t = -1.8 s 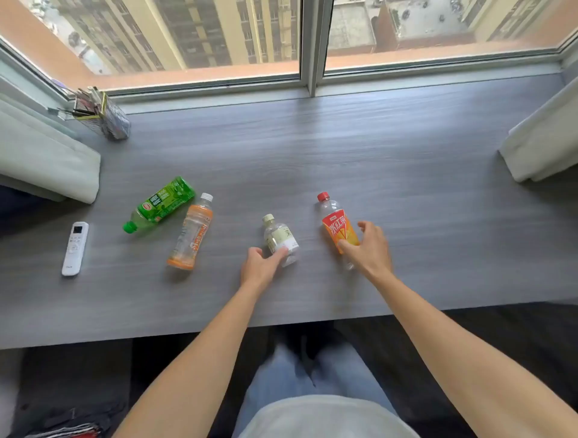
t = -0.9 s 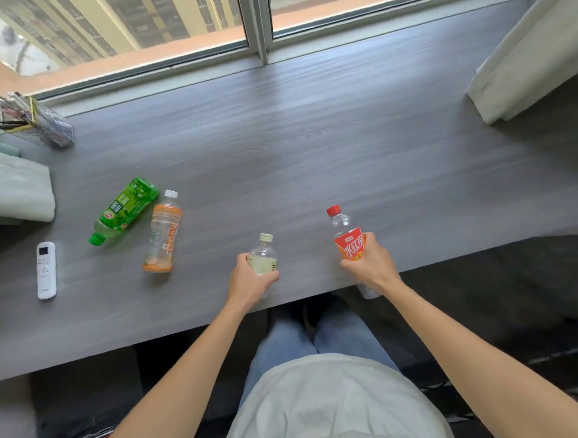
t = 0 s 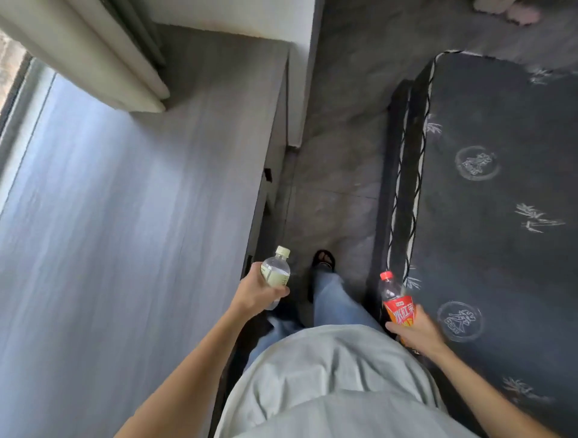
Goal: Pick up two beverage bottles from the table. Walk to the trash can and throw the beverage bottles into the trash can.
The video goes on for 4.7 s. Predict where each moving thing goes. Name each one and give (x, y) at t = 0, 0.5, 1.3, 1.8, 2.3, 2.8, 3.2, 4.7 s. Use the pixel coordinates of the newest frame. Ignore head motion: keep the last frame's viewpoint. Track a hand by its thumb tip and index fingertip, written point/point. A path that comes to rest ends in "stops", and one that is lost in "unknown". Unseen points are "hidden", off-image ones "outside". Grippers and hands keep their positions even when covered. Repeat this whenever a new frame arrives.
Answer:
small bottle with pale green cap: (275, 275) (295, 212) (375, 37) outside outside outside outside outside
red-label iced tea bottle: (400, 312) (426, 210) (463, 138) (480, 29) outside outside outside outside
left hand: (286, 291)/(273, 272) (302, 228)/(283, 227) (376, 63)/(362, 54) (379, 20)/(352, 20) outside outside outside outside
right hand: (388, 330)/(405, 321) (412, 216)/(423, 213) (451, 143)/(458, 147) (468, 30)/(474, 38) outside outside outside outside

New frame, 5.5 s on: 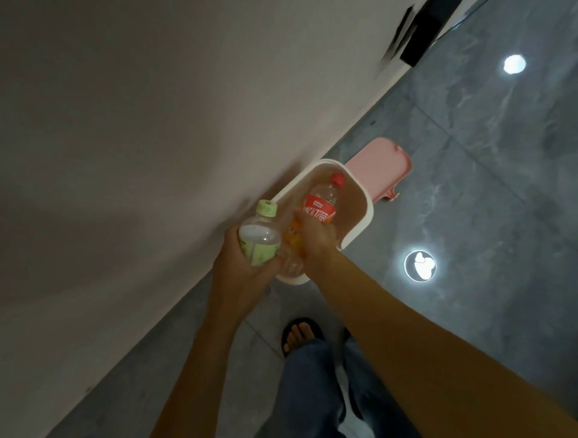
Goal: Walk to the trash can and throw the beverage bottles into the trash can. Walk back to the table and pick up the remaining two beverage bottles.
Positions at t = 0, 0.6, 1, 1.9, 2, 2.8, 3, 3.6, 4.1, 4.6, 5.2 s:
small bottle with pale green cap: (258, 240) (288, 224) (295, 230) (314, 218) (312, 219) (301, 217) (301, 217) (301, 217) (301, 217) hidden hidden
left hand: (288, 255)/(257, 225) (305, 242)/(285, 208) (310, 245)/(292, 211) (324, 225)/(301, 199) (325, 228)/(302, 200) outside unknown

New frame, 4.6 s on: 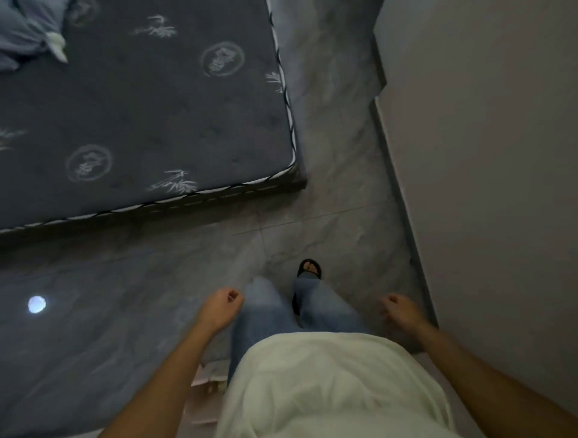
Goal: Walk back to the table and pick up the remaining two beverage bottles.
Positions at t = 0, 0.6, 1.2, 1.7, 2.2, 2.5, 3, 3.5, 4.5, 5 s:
left hand: (240, 297)/(239, 307) (270, 200)/(272, 207) (343, 52)/(344, 60) (304, 50)/(309, 48) outside outside outside outside outside outside
right hand: (384, 304)/(381, 310) (406, 189)/(400, 195) (455, 120)/(450, 129) outside outside outside outside outside outside outside

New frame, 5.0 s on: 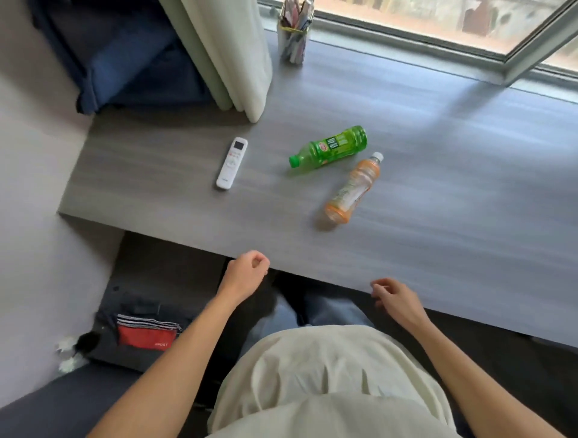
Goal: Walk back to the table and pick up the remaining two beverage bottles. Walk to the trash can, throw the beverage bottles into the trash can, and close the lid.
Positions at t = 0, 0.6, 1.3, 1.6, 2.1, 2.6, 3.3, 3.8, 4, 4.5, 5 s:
green tea bottle: (331, 148) (332, 146) (312, 191) (289, 234) (325, 272) (416, 339) (501, 353) outside outside outside outside
orange-label bottle with white cap: (353, 190) (353, 190) (377, 214) (392, 261) (381, 378) outside outside outside outside outside outside
left hand: (266, 262)/(267, 270) (337, 156)/(323, 133) (318, 206)/(307, 187) (297, 250)/(288, 231) (326, 294)/(328, 270) (416, 367)/(420, 339) (515, 382)/(512, 356) outside outside outside outside
right hand: (375, 286)/(370, 288) (349, 177)/(381, 190) (364, 217)/(381, 215) (376, 263)/(395, 258) (366, 369)/(383, 375) outside outside outside outside outside outside

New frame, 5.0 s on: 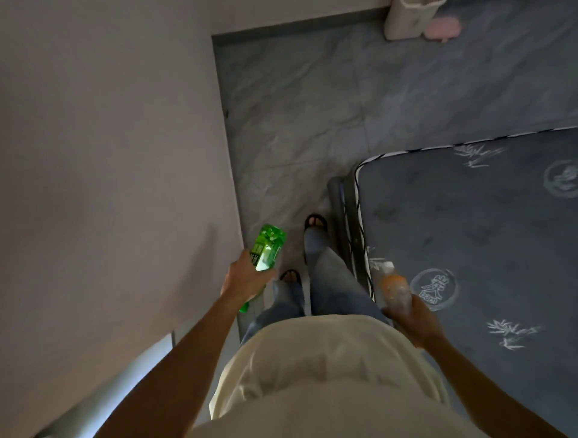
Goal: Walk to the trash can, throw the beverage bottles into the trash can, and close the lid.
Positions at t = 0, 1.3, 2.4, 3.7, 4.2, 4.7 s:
green tea bottle: (263, 258) (309, 4) outside outside outside outside
orange-label bottle with white cap: (398, 298) (413, 80) outside outside (413, 10) (410, 20)
left hand: (276, 272)/(258, 262) (317, 9)/(305, 8) outside outside outside outside
right hand: (381, 314)/(396, 308) (392, 84)/(409, 85) outside outside (416, 4)/outside (418, 12)/(416, 10)

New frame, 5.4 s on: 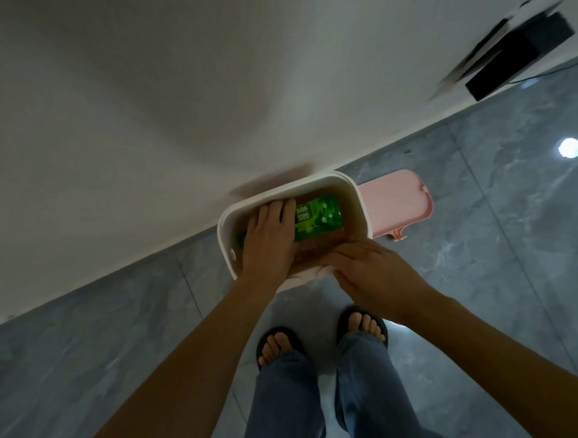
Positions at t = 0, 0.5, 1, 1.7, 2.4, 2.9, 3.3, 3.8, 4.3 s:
pink trash can lid: (395, 202) (395, 202) (395, 202) (401, 208) (545, 253) (312, 227) (309, 239) (293, 235) (294, 228)
left hand: (296, 240)/(289, 199) (313, 248)/(311, 221) (409, 269)/(397, 240) (380, 258)/(385, 247) (513, 257)/(496, 239) (240, 253)/(230, 228) (246, 256)/(244, 238) (242, 266)/(223, 237) (253, 266)/(230, 240)
right hand: (338, 275)/(327, 268) (355, 288)/(330, 266) (426, 250)/(423, 226) (418, 248)/(416, 235) (545, 286)/(533, 261) (342, 265)/(337, 250) (313, 279)/(303, 274) (302, 273)/(314, 282) (301, 268)/(326, 272)

